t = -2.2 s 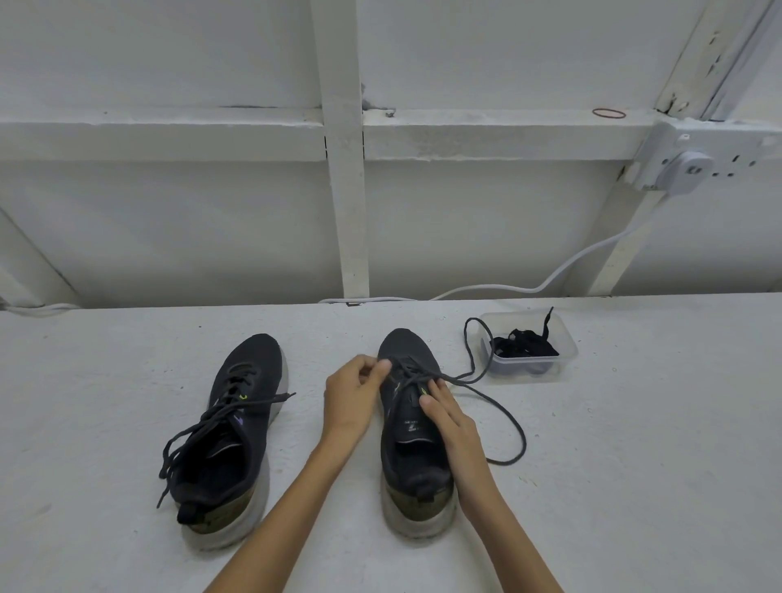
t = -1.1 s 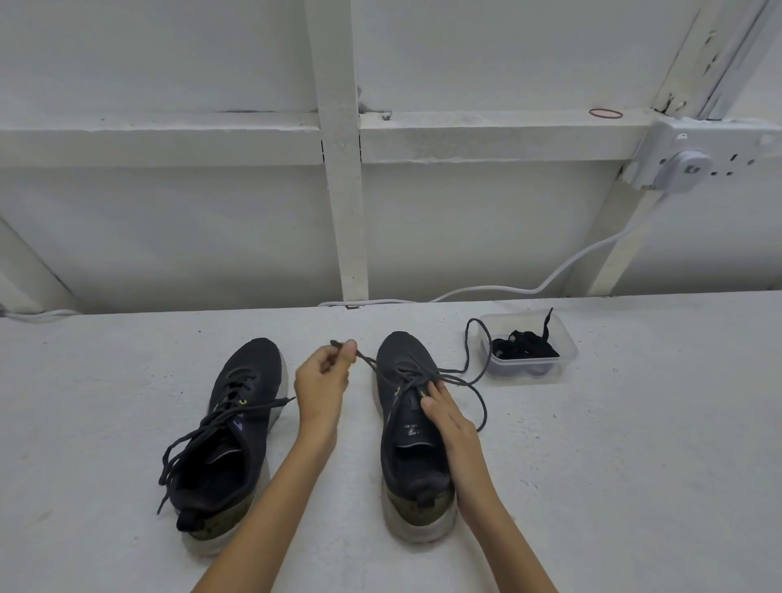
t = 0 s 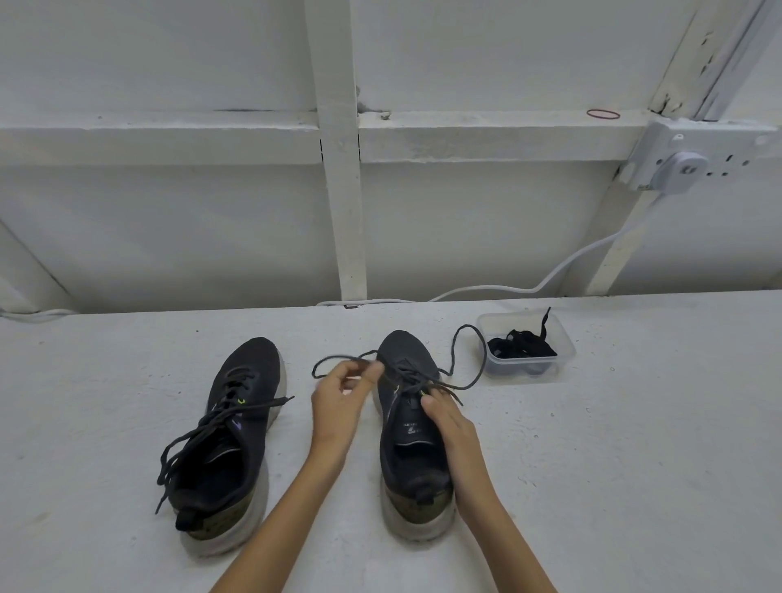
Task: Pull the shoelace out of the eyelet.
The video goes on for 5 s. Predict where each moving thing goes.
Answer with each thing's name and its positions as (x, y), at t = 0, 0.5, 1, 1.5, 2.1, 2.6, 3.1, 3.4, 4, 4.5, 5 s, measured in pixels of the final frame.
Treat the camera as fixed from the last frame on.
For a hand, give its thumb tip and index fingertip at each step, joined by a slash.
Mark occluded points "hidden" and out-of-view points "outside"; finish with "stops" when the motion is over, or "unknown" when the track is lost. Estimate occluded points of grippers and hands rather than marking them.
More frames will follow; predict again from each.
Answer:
dark grey shoelace: (413, 374) (411, 376) (406, 374) (411, 373) (411, 369) (412, 365) (423, 362) (422, 360) (434, 357) (438, 363) (443, 362)
left hand: (378, 363)/(376, 368) (384, 370)/(383, 370) (337, 344)/(344, 359) (416, 393)/(398, 370) (413, 402)/(396, 368) stops
right hand: (418, 395)/(410, 380) (419, 391)/(417, 368) (421, 391)/(421, 371) (420, 381)/(415, 379) (424, 370)/(422, 370) (429, 355)/(430, 364) (446, 351)/(445, 359) (432, 364)/(438, 375) (468, 333)/(465, 339) (458, 338)/(459, 350) (448, 345)/(449, 358)

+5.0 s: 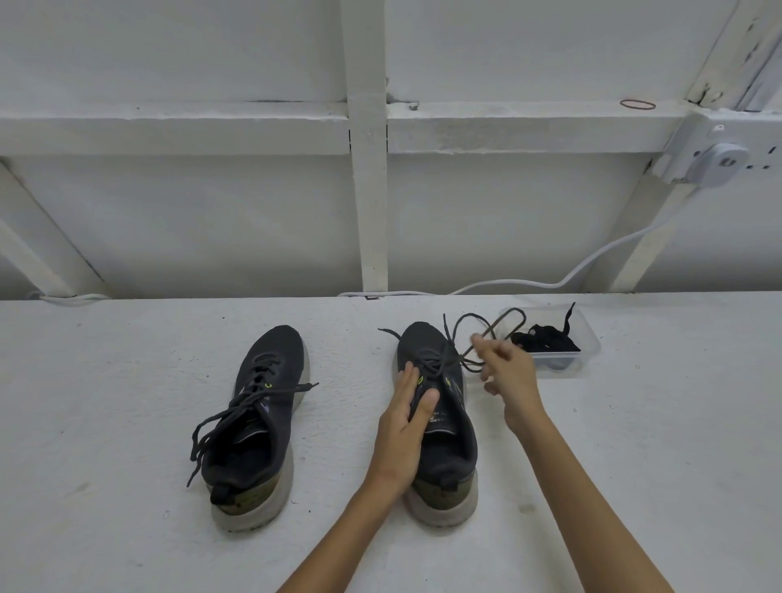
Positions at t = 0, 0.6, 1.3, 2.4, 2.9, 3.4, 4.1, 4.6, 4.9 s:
left hand: (437, 390)/(417, 361) (436, 389)/(417, 360) (435, 388)/(422, 360) (420, 366)/(418, 369) (413, 352)/(404, 361) (419, 352)/(409, 364) (378, 308)/(378, 322) (366, 303)/(366, 319) (422, 362)/(414, 365)
right hand: (471, 337)/(472, 350) (442, 362)/(449, 372) (483, 347)/(470, 365) (435, 382)/(441, 351) (435, 385)/(445, 356) (435, 385)/(440, 361) (438, 381)/(448, 358) stops

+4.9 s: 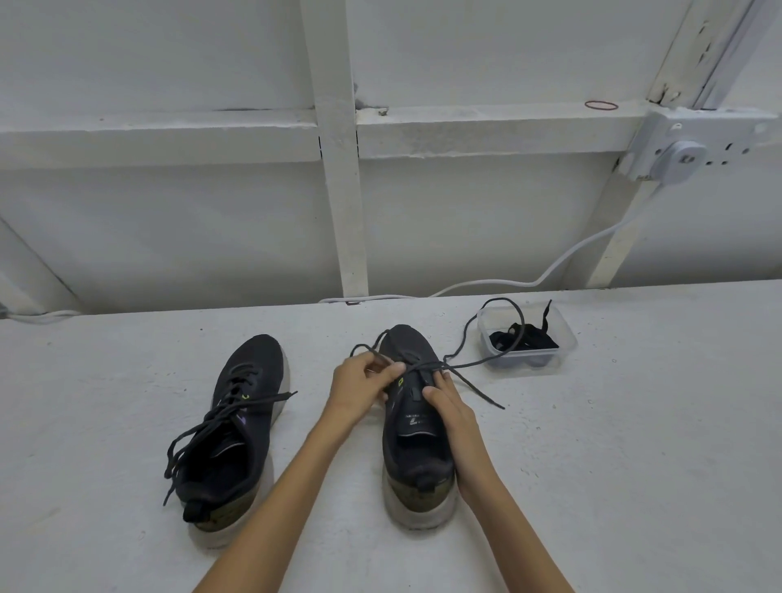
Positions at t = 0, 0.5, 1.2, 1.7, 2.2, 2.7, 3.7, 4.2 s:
dark grey shoelace: (437, 364) (425, 364) (418, 364) (410, 360) (410, 358) (415, 353) (420, 344) (425, 342)
left hand: (402, 366)/(394, 369) (395, 356)/(386, 357) (389, 356)/(391, 361) (382, 360)/(390, 366) (414, 393)/(392, 358) stops
right hand: (416, 386)/(425, 360) (417, 384)/(420, 359) (416, 384)/(426, 360) (431, 368)/(418, 365) (422, 359)/(420, 359) (425, 356)/(422, 352) (423, 354)/(433, 363) (419, 363)/(430, 367)

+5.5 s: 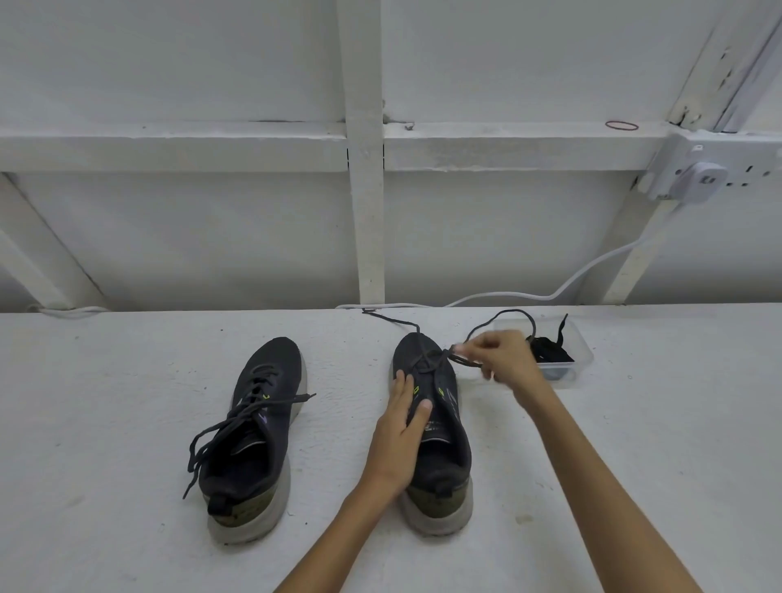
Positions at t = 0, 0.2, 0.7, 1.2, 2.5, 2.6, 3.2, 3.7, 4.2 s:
dark grey shoelace: (452, 353) (450, 350) (449, 351) (464, 339) (485, 344) (485, 345) (482, 348) (453, 347) (449, 355)
left hand: (428, 398)/(410, 369) (428, 397)/(408, 368) (428, 396)/(408, 367) (428, 398)/(409, 367) (427, 399)/(410, 370) (427, 399)/(409, 369) (413, 366)/(411, 367) (414, 359)/(400, 367) (405, 334)/(392, 342)
right hand: (455, 346)/(464, 354) (440, 370)/(442, 373) (437, 371)/(440, 371) (433, 367)/(442, 372) (465, 350)/(461, 357) (475, 348)/(470, 355) (426, 394)/(427, 361) (426, 393)/(433, 364) (428, 392)/(439, 361)

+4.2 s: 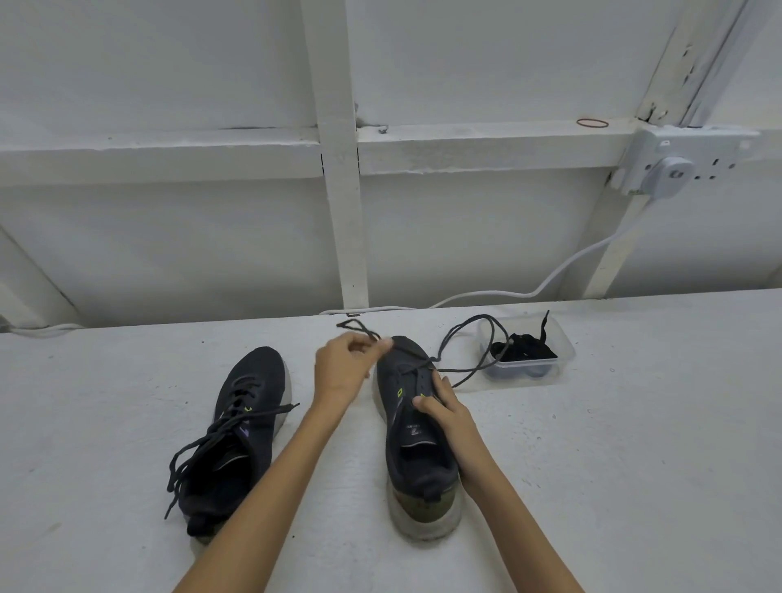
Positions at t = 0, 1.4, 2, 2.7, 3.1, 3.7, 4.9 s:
dark grey shoelace: (433, 357) (429, 350) (426, 359) (410, 360) (391, 343) (387, 342) (383, 351)
left hand: (388, 338)/(375, 347) (391, 361)/(385, 378) (382, 342)/(380, 350) (362, 319)/(356, 330) (364, 320)/(359, 332) (375, 337)/(372, 346) (400, 346)/(430, 359)
right hand: (412, 396)/(423, 364) (409, 394)/(421, 364) (410, 394)/(423, 363) (418, 396)/(430, 362) (416, 394)/(427, 361) (410, 393)/(422, 363) (414, 385)/(405, 374)

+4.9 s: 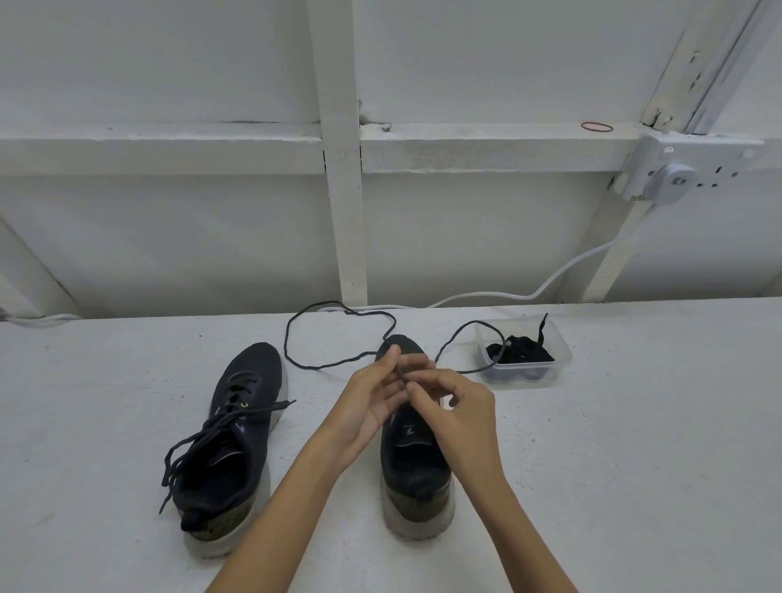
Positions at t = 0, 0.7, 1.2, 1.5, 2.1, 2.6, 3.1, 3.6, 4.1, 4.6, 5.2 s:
dark grey shoelace: (381, 351) (392, 385) (426, 399) (444, 408) (447, 411) (415, 390) (448, 402) (418, 383) (441, 403) (419, 386) (427, 389)
left hand: (398, 347)/(427, 360) (426, 323)/(490, 369) (437, 352)/(492, 392) (479, 384)/(516, 400) (491, 380)/(532, 395) (438, 364)/(466, 357) (445, 338)/(522, 399) (398, 305)/(467, 339) (440, 335)/(510, 405) (404, 317)/(470, 359) (400, 315)/(496, 378)
right hand: (411, 386)/(402, 374) (438, 391)/(430, 394) (441, 427)/(437, 424) (485, 353)/(467, 346) (435, 368)/(418, 367) (448, 431)/(448, 441) (433, 335)/(430, 341) (431, 447)/(435, 471) (433, 346)/(433, 364) (446, 452)/(457, 464) (442, 385)/(437, 399)

